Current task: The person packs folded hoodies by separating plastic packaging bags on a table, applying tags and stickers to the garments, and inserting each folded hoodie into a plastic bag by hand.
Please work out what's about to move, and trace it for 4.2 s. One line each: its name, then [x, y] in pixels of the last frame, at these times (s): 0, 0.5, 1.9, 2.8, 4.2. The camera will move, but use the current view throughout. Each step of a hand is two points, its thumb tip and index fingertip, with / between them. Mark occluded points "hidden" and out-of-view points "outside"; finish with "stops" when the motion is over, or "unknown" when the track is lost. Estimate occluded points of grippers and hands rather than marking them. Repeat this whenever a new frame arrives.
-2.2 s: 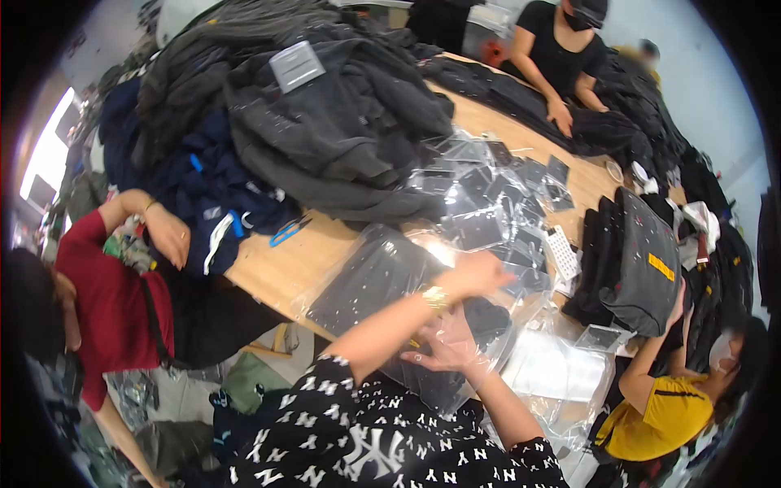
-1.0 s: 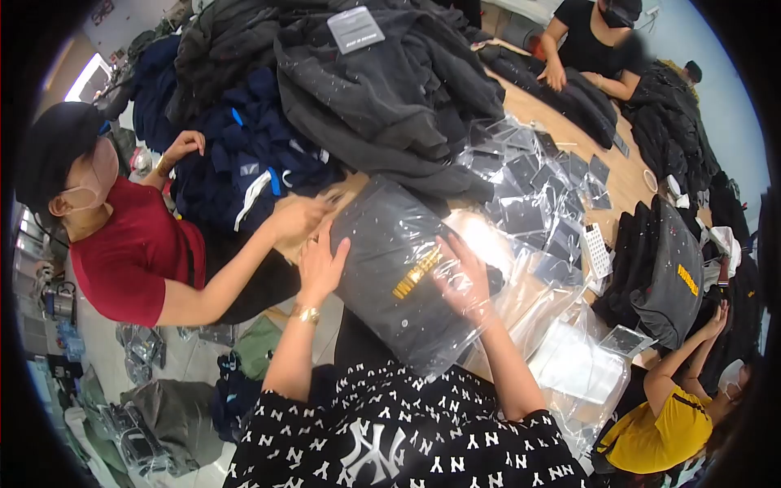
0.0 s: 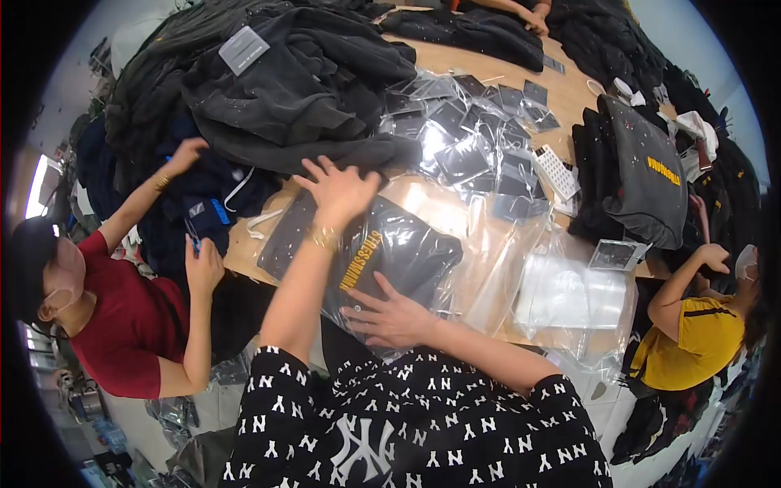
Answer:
left hand: [379, 182]/[351, 170] [419, 214]/[395, 185] [394, 282]/[401, 260] [445, 313]/[442, 292] [428, 339]/[425, 350]
right hand: [368, 346]/[352, 325] [423, 322]/[402, 299] [466, 297]/[463, 290] [402, 274]/[404, 258] [427, 333]/[434, 339]

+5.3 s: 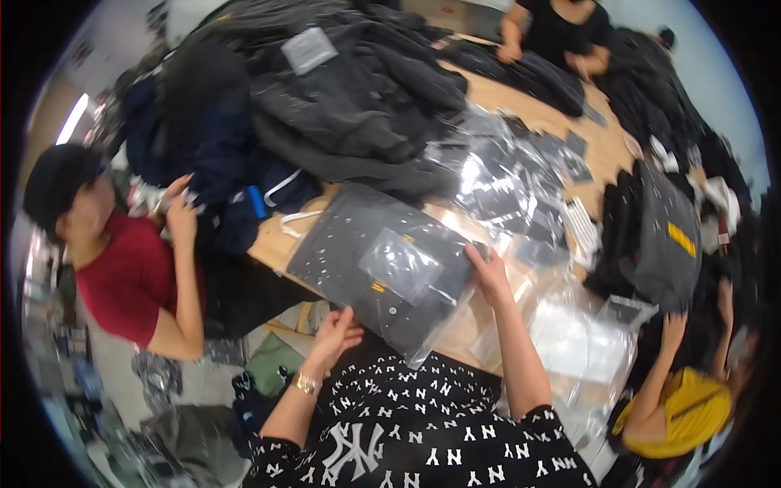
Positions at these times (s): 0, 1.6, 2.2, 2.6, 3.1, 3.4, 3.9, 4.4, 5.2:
folded dark hoodie in clear bag: [384, 268] [145, 446] hidden hidden hidden hidden hidden hidden hidden
clear plastic bag: [494, 311] [494, 311] [494, 311] [492, 283] [440, 270] [434, 254] [437, 256] [491, 253] [491, 253]
folded paint-speckled gray hoodie: [668, 235] [668, 235] [668, 235] [668, 235] [668, 235] [668, 235] [668, 235] [668, 235] [696, 225]
hang tag in clear sleeve: [626, 312] [626, 312] [626, 312] [626, 312] [626, 312] [626, 312] [626, 312] [626, 312] [688, 308]
left hand: [351, 308]/[358, 313] [150, 457]/[149, 444] [61, 295]/[63, 259] [466, 282]/[460, 255] [400, 268]/[393, 238] [489, 260]/[468, 269] [502, 245]/[484, 256] [553, 236]/[544, 243] [687, 183]/[684, 195]
right hand: [468, 247]/[469, 247] [353, 368]/[349, 347] [413, 360]/[412, 338] [514, 338]/[519, 331] [495, 290]/[507, 291] [485, 279]/[490, 279] [456, 346]/[458, 355] [649, 287]/[653, 279] [642, 346]/[662, 342]

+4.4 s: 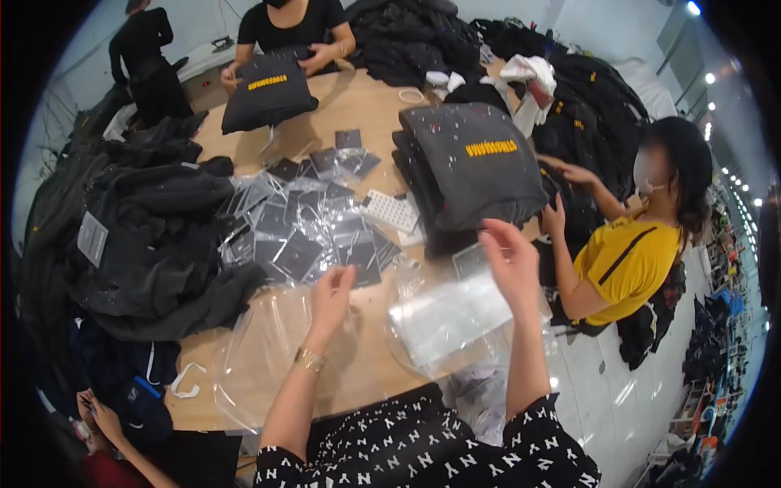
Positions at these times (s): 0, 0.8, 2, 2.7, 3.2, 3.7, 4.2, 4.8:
folded paint-speckled gray hoodie: [478, 162] [496, 134] [261, 381] [272, 364] [260, 368] [251, 365] [272, 363] [275, 361]
hang tag in clear sleeve: [473, 260] [552, 210] [287, 390] [289, 374] stops
left hand: [353, 267]/[353, 276] [460, 102]/[468, 114] [274, 411]/[234, 414] [313, 393]/[269, 368] [312, 393]/[269, 370] [314, 396]/[270, 374] [340, 399]/[318, 380] [336, 399]/[328, 389]
right hand: [479, 244]/[479, 229] [523, 286]/[545, 261] [284, 381]/[275, 359] [340, 324]/[348, 282] [403, 238]/[419, 208] [278, 334]/[264, 327] [356, 392]/[354, 379] [347, 393]/[335, 379]

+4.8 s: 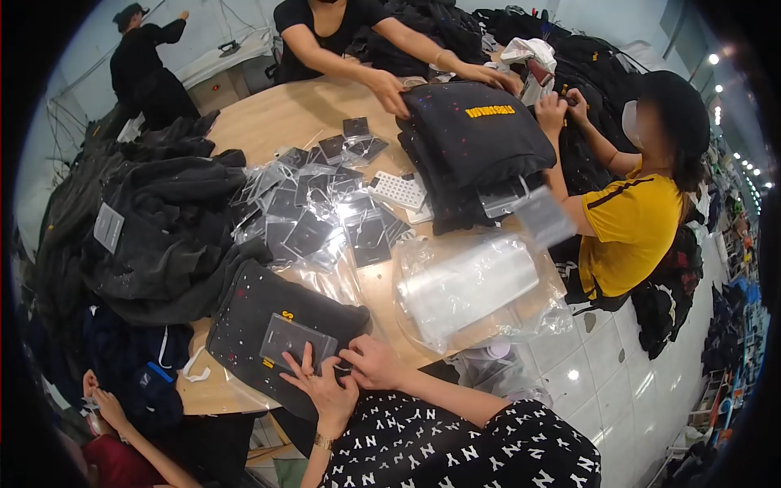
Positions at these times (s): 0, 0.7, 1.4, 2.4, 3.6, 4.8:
folded paint-speckled gray hoodie: [283, 335] [279, 331] [278, 323] [276, 327] [282, 325] [277, 321]
hang tag in clear sleeve: [298, 345] [295, 342] [285, 325] [274, 324] [269, 311] [268, 308]
left hand: [344, 375]/[336, 363] [341, 379]/[333, 382] [311, 345]/[299, 331] [317, 360]/[306, 328] [309, 352]/[298, 311] [305, 335]/[298, 312]
right hand: [355, 369]/[343, 353] [344, 351]/[342, 340] [339, 356]/[338, 348] [337, 382]/[335, 376] [332, 346]/[321, 329] [320, 330]/[316, 322]

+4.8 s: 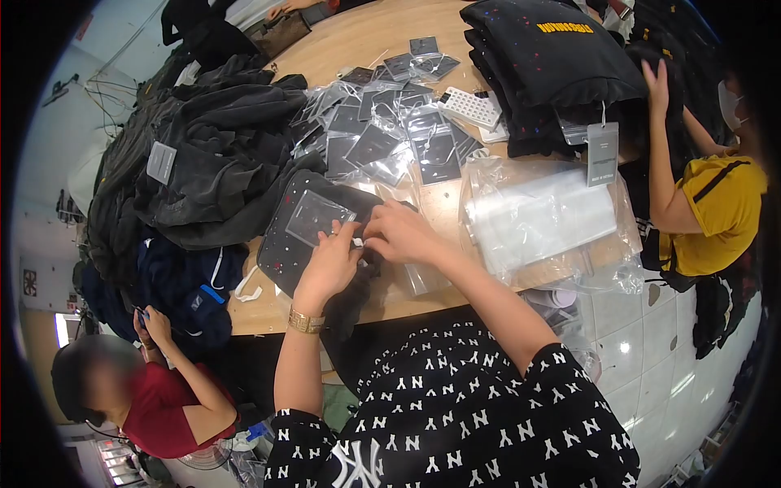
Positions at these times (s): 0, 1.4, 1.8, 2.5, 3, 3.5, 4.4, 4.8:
folded paint-speckled gray hoodie: [327, 234] [334, 240] [331, 241] [323, 255] [316, 271] [324, 268] [321, 261] [332, 230]
hang tag in clear sleeve: [320, 221] [321, 226] [321, 227] [346, 240] [343, 268] [436, 280] hidden hidden
left hand: [357, 251]/[352, 226] [364, 271]/[357, 233] [384, 283]/[363, 238] [300, 283]/[299, 279] [317, 289]/[315, 286] [313, 290]/[313, 290] [333, 281]/[303, 279] [377, 277]/[317, 240]
right hand: [373, 246]/[370, 237] [390, 279]/[389, 283] [384, 312]/[377, 300] [328, 218]/[341, 195] [340, 267]/[345, 214] [443, 264]/[442, 236] [330, 260]/[340, 198] [347, 252]/[366, 196]

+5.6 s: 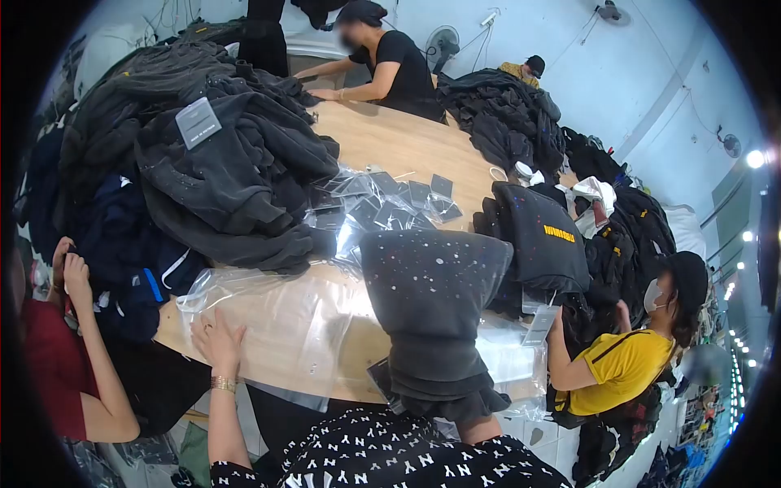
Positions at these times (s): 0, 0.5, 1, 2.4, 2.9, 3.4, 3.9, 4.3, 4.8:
clear plastic bag: [269, 329] [253, 321] [228, 321] [217, 318] [236, 318] [220, 351] [251, 261] [291, 281] [249, 322]
folded paint-speckled gray hoodie: [433, 317] [395, 324] [337, 322] [324, 368] [329, 339] [312, 346] [343, 351] [337, 332] [306, 337]
left hand: [248, 332]/[223, 310] [328, 376]/[327, 362] [311, 372]/[309, 364] [268, 347]/[254, 313] [300, 345]/[297, 317] [315, 332]/[325, 318] [271, 318]/[287, 314] [312, 361]/[329, 366] [336, 343]/[334, 325]
right hand: [442, 326]/[419, 328] [416, 333]/[392, 337] [357, 325]/[331, 337] [332, 377]/[312, 325] [322, 359]/[312, 317] [322, 393]/[309, 357] [356, 353]/[349, 334] [338, 333]/[335, 313] [305, 359]/[293, 331]

